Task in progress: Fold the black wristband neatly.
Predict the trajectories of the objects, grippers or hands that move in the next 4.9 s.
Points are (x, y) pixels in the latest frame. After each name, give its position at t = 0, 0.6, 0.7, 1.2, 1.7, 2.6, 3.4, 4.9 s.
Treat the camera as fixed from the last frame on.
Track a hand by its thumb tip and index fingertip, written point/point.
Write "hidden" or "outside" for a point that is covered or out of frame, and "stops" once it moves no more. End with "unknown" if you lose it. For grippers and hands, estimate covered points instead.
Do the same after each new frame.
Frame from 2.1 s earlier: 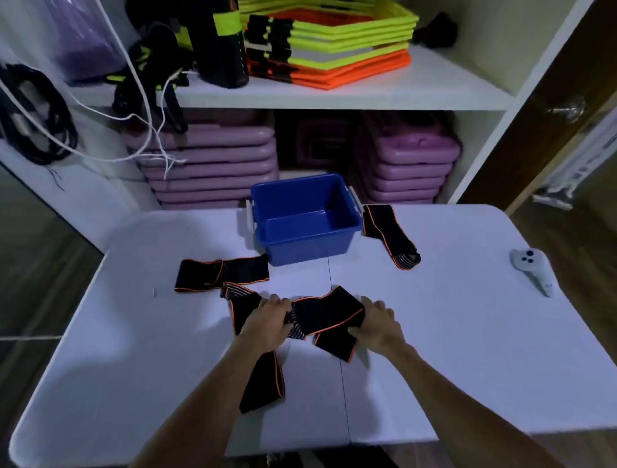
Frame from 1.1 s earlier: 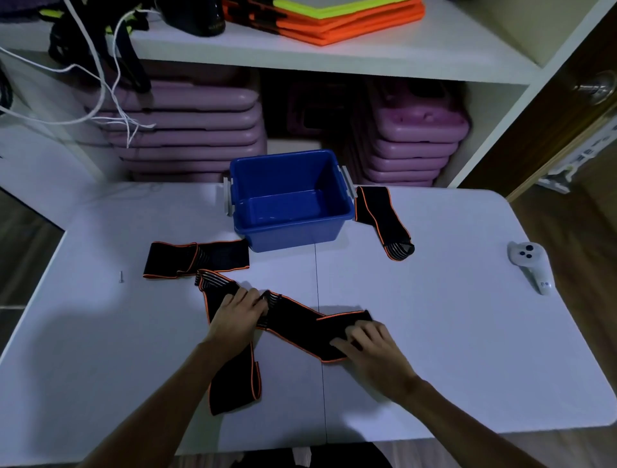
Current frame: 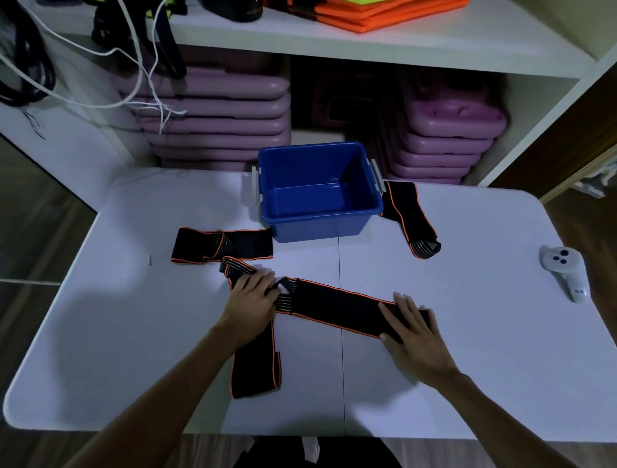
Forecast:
black wristband with orange trim: (255, 349) (255, 349) (244, 335) (255, 342) (258, 357) (349, 320) (371, 301) (352, 304)
left hand: (265, 309)/(271, 295) (227, 278)/(222, 275) (234, 276)/(224, 277) (242, 276)/(245, 265) (205, 307)/(208, 302) (277, 278)/(275, 269) (287, 264)/(280, 262) (275, 293)/(257, 284)
right hand: (386, 333)/(384, 304) (254, 377)/(272, 350) (243, 375)/(264, 355) (250, 366)/(263, 351) (307, 373)/(317, 334) (402, 336)/(416, 299) (412, 324)/(420, 305) (389, 344)/(388, 309)

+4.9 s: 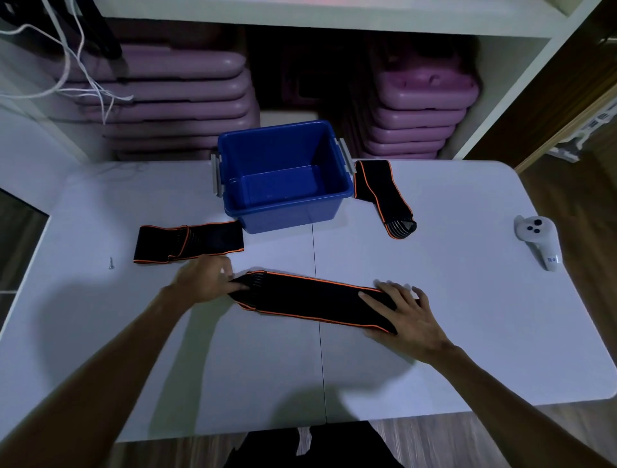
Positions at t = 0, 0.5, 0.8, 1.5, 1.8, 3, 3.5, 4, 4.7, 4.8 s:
black wristband with orange trim: (316, 299) (312, 301) (311, 300) (309, 297) (304, 299) (260, 315) (255, 315) (257, 315) (251, 313) (252, 312)
left hand: (247, 288)/(228, 280) (230, 285)/(233, 282) (236, 276)/(241, 273) (233, 272)/(235, 269) (237, 272)/(241, 274) (216, 306)/(205, 288) (344, 356)/(326, 344) (320, 343)/(311, 341) (287, 337)/(283, 331) (280, 337)/(278, 332)
right hand: (366, 329)/(365, 293) (363, 329)/(360, 294) (360, 327)/(356, 293) (369, 325)/(364, 292) (367, 326)/(363, 293) (315, 370)/(313, 322) (339, 339)/(326, 332) (330, 330)/(316, 321) (295, 313)/(285, 315) (289, 313)/(282, 315)

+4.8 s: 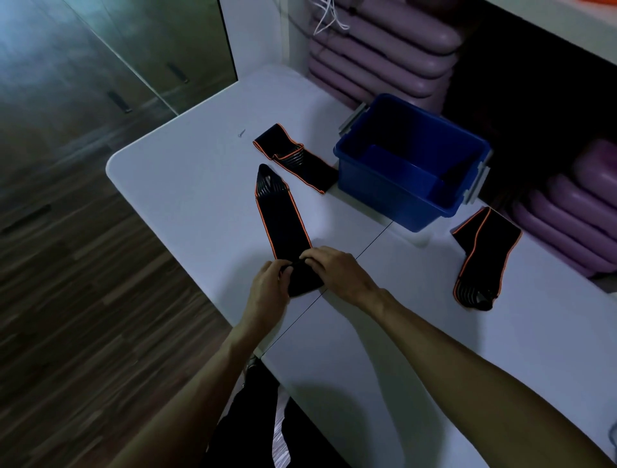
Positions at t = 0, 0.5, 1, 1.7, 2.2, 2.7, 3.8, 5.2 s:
black wristband with orange trim: (286, 232) (292, 230) (290, 230) (287, 241) (302, 249) (310, 252) (354, 243) (342, 207)
black wristband with orange trim: (295, 158) (295, 158) (295, 158) (295, 158) (295, 158) (295, 158) (295, 158) (298, 140)
left hand: (287, 267)/(290, 265) (299, 271)/(288, 260) (289, 293)/(289, 268) (285, 269)/(282, 267) (291, 280)/(289, 263) (304, 245)/(292, 244) (338, 269)/(351, 247) (291, 135)/(284, 146)
right hand: (309, 257)/(304, 255) (310, 260)/(309, 251) (316, 284)/(312, 260) (303, 261)/(307, 249) (310, 278)/(316, 268) (320, 243)/(329, 249) (361, 241)/(354, 246) (343, 207)/(372, 199)

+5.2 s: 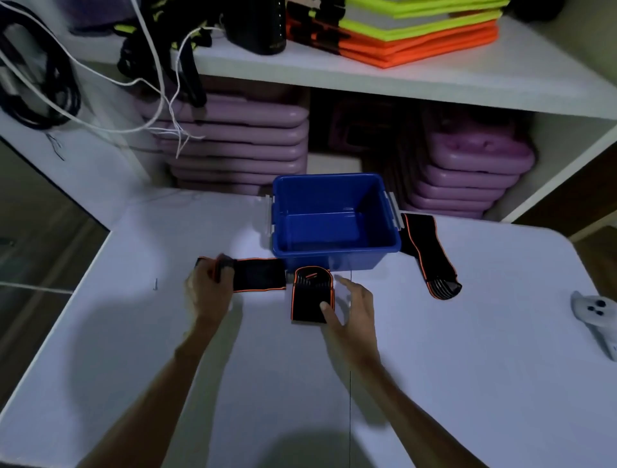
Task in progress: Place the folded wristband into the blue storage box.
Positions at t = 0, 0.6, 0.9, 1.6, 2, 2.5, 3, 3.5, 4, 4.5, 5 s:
black wristband with orange trim: (246, 274) (196, 354) (277, 369) (345, 378) (362, 410) (362, 410) (362, 410) (362, 410) (362, 410) hidden hidden
black wristband with orange trim: (431, 254) (431, 254) (431, 254) (427, 253) (396, 293) (346, 355) (271, 347) (269, 341) (277, 341) (288, 368) (291, 367)
left hand: (225, 266)/(222, 278) (152, 253)/(150, 263) (181, 297)/(185, 309) (279, 311)/(275, 303) (366, 319)/(375, 337) (325, 311)/(311, 338) (229, 312)/(226, 318) (224, 311)/(229, 305) (199, 302)/(202, 294) (215, 331)/(213, 319) (211, 328)/(212, 319)
right hand: (323, 301)/(338, 276) (240, 367)/(246, 361) (319, 357)/(336, 364) (447, 299)/(456, 289) (367, 345)/(360, 344) (351, 347)/(350, 349) (306, 387)/(306, 357) (275, 396)/(311, 333) (326, 343)/(310, 339) (355, 370)/(343, 371) (326, 420)/(337, 369)

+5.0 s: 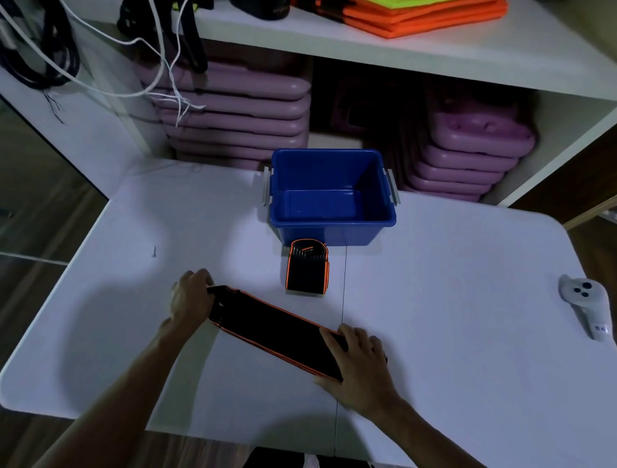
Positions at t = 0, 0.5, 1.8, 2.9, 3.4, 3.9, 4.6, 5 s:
black wristband with orange trim: (284, 335) (282, 331) (283, 349) (279, 345) (283, 349) (285, 350) (283, 335) (344, 270)
left hand: (208, 294)/(209, 286) (204, 284)/(207, 277) (298, 384)/(287, 371) (292, 374)/(285, 369) (309, 383)/(288, 370) (285, 362)/(273, 362) (294, 345)/(279, 345) (348, 302)/(347, 275)
right hand: (316, 382)/(328, 337) (332, 391)/(336, 347) (312, 364)/(307, 356) (308, 356)/(296, 349) (308, 372)/(300, 346) (300, 346)/(290, 334) (306, 328)/(297, 319) (348, 265)/(345, 248)

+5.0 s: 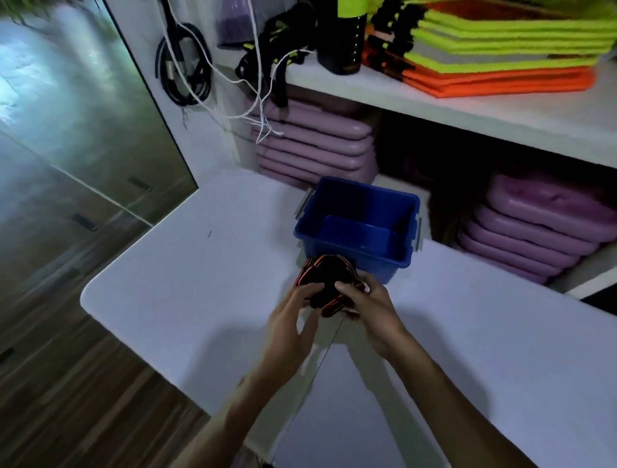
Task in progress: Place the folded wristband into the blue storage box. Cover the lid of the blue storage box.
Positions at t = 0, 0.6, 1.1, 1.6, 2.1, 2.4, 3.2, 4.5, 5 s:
black wristband with orange trim: (317, 284) (317, 284) (317, 284) (317, 284) (327, 293) (362, 231) (367, 228) hidden hidden
black wristband with orange trim: (328, 285) (336, 220) (336, 222) (333, 223) (333, 223) (333, 223) (333, 223) hidden hidden
left hand: (319, 312)/(324, 286) (299, 215)/(305, 205) (301, 215)/(307, 210) (297, 274)/(297, 271) (320, 289)/(322, 287) (319, 212)/(322, 221) (309, 216)/(310, 202) unknown
right hand: (336, 283)/(345, 271) (344, 211)/(348, 211) (341, 212)/(351, 214) (339, 271)/(342, 271) (335, 301)/(338, 297) (373, 233)/(383, 227) (375, 223)/(385, 228) unknown

